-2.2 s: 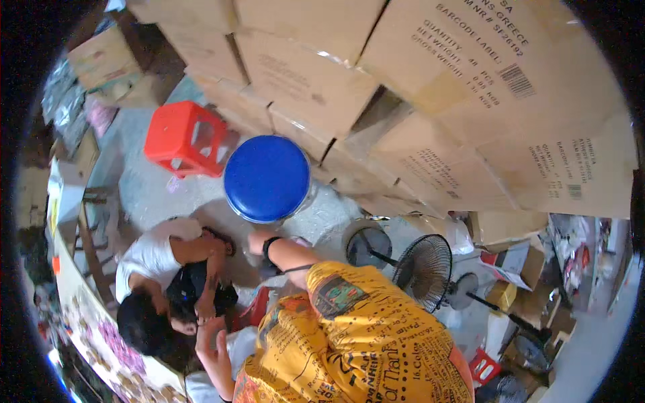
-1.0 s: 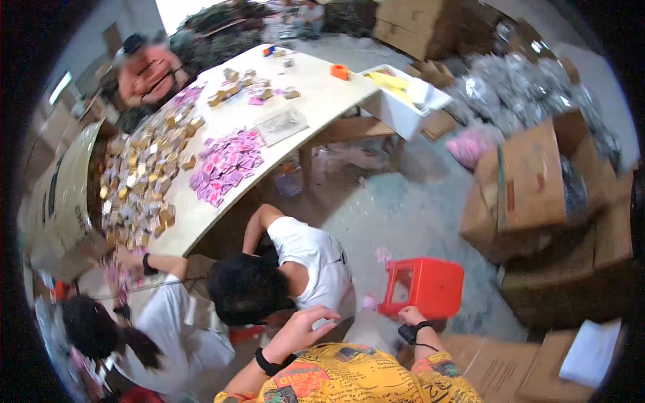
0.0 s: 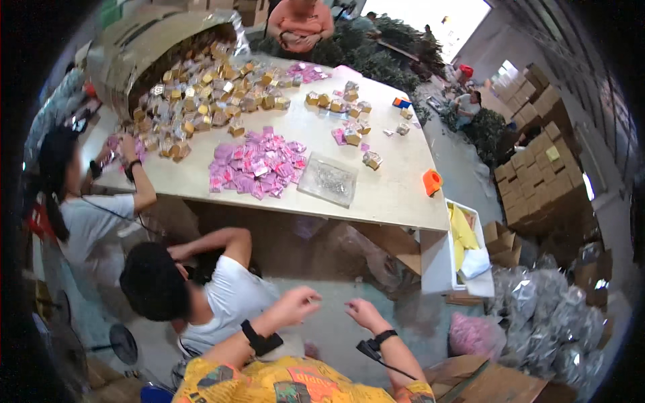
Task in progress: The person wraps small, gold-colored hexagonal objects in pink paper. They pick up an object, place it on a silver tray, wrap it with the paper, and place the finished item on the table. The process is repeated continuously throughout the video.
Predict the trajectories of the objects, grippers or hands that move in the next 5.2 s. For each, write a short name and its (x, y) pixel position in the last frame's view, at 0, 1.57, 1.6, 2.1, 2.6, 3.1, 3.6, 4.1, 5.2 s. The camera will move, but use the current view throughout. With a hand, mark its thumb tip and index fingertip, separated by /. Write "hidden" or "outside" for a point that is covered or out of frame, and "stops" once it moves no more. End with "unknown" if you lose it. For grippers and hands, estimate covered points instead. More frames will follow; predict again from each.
left hand: (318, 305)/(320, 299) (271, 165)/(267, 167) (271, 165)/(268, 168) (247, 153)/(235, 144) (250, 201)/(223, 173) (263, 189)/(234, 169) (243, 180)/(222, 175) (251, 184)/(230, 179) (247, 184)/(227, 180)
right hand: (348, 311)/(347, 305) (349, 190)/(348, 190) (350, 190)/(350, 189) (346, 166)/(348, 159) (298, 176)/(287, 149) (268, 151)/(266, 139) (269, 79)/(272, 72) (199, 100)/(198, 90) (220, 90)/(224, 80)

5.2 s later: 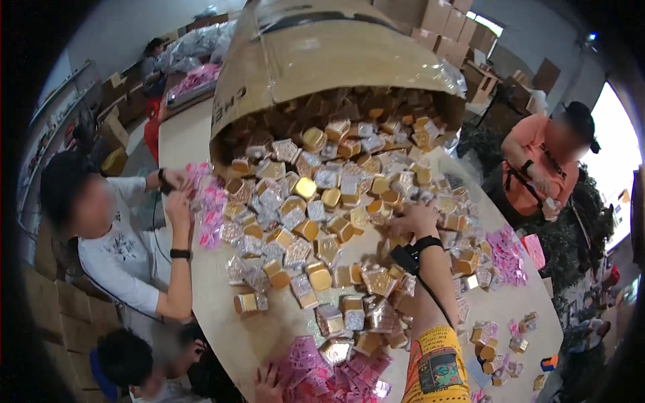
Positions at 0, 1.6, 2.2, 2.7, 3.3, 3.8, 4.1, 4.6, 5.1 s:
pink paper tag: hidden hidden hidden hidden hidden hidden (378, 374) outside outside
left hand: (302, 398)/(289, 370) (343, 391)/(348, 385) (366, 380)/(363, 377) outside outside outside outside outside outside
right hand: (388, 222)/(405, 203) outside outside outside outside (401, 391)/(401, 391) (378, 381)/(381, 380) outside outside

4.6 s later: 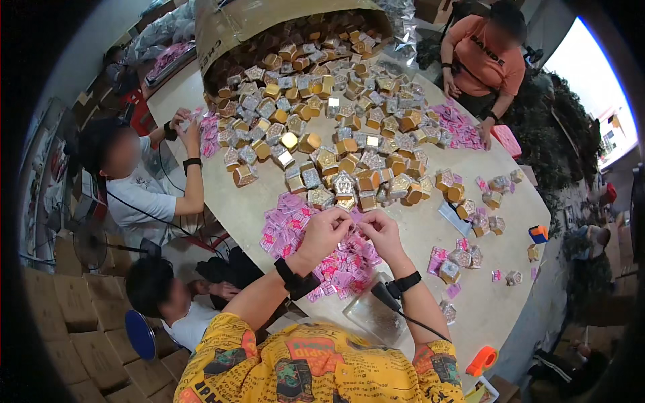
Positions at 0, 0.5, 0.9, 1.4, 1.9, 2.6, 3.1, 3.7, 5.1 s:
gold house-shaped ornament: hidden hidden hidden hidden hidden (353, 210) (346, 258) (355, 271) (379, 284)
pink paper tag: (354, 223) (366, 254) (365, 266) (360, 247) hidden hidden hidden hidden hidden
left hand: (349, 223)/(349, 220) (359, 252)/(362, 245) (360, 261)/(359, 257) (359, 254)/(353, 256) (364, 207)/(354, 194) (349, 216)/(352, 207) (332, 246)/(355, 236) (337, 255)/(360, 242) (360, 270)/(362, 259)
right hand: (360, 225)/(361, 224) (369, 247)/(368, 250) (367, 259)/(366, 262) (365, 260)/(368, 260) (373, 260)/(376, 258) (397, 243)/(398, 240) (383, 267)/(383, 262) (384, 280)/(384, 277) (401, 275)/(405, 275)

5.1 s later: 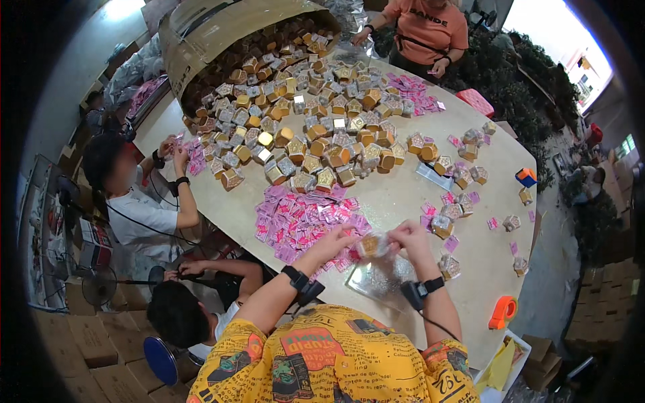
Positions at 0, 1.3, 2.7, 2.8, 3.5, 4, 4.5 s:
gold house-shaped ornament: (372, 246) (456, 189) stops
pink paper tag: hidden (326, 238) (375, 264) (377, 263) (379, 264) (375, 257) (381, 253)
left hand: (352, 237)/(353, 229) (331, 228)/(327, 230) (381, 256)/(380, 258) (382, 256)/(381, 259) (371, 251)/(372, 248) (370, 249)/(370, 244) (370, 242)/(369, 239)
right hand: (392, 232)/(396, 233) (393, 274)/(396, 275) (401, 260)/(400, 260) (400, 260)/(399, 260) (389, 252)/(387, 249) (380, 244)/(379, 245) (380, 244)/(378, 245)

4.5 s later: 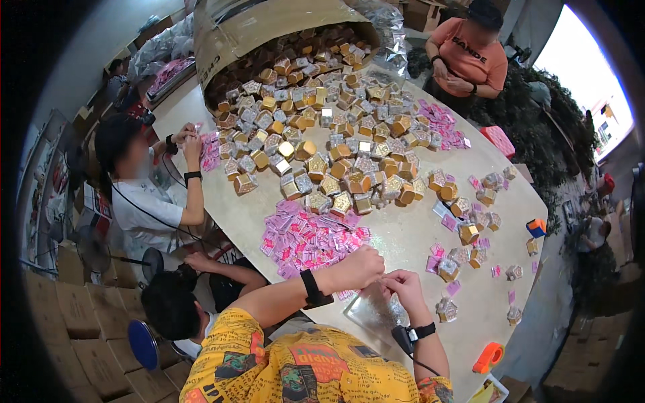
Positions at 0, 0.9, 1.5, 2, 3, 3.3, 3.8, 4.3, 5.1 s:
gold house-shaped ornament: hidden (361, 206) (358, 229) (352, 245) (357, 250) (357, 251) (361, 253) (361, 256) (361, 269)
left hand: (376, 278)/(375, 275) (363, 193)/(368, 182) (347, 212)/(357, 216) (340, 227)/(350, 232) (344, 233)/(348, 237) (345, 236)/(347, 239) (349, 238)/(349, 239) (349, 243)/(349, 241) (351, 253)/(355, 256)
right hand: (385, 280)/(383, 281) (404, 265)/(401, 261) (386, 255)/(385, 244) (378, 270)/(376, 260) (378, 275)/(375, 265) (377, 275)/(376, 265) (378, 275)/(378, 268) (379, 275)/(378, 269) (374, 286)/(378, 289)

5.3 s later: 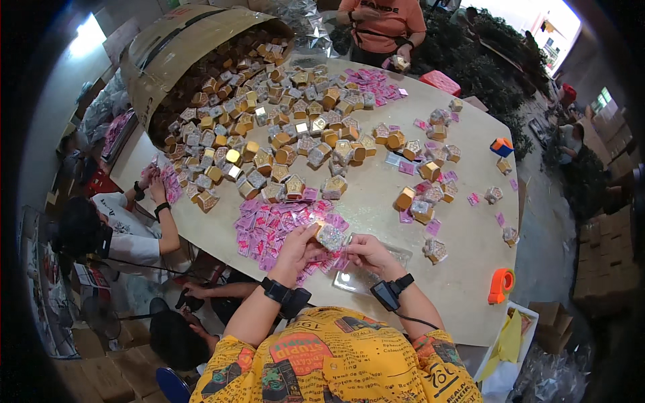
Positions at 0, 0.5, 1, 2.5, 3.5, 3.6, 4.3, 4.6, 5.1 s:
gold house-shaped ornament: (329, 237) (334, 238) (343, 239) (437, 221) stops
pink paper tag: hidden hidden hidden (316, 212) (337, 246) (337, 246) hidden hidden hidden
left hand: (316, 225)/(321, 227) (323, 228)/(327, 231) (331, 224)/(337, 229) (320, 216)/(316, 220) (341, 247)/(346, 249) (341, 248)/(345, 249) (357, 265)/(367, 258) stops
right hand: (346, 249)/(353, 251) (344, 250)/(348, 253) (348, 247)/(352, 251) (374, 270)/(375, 269) (373, 276)/(374, 275) (374, 276)/(375, 275) (380, 282)/(381, 281) (381, 286)/(383, 283) (384, 270)/(384, 273)

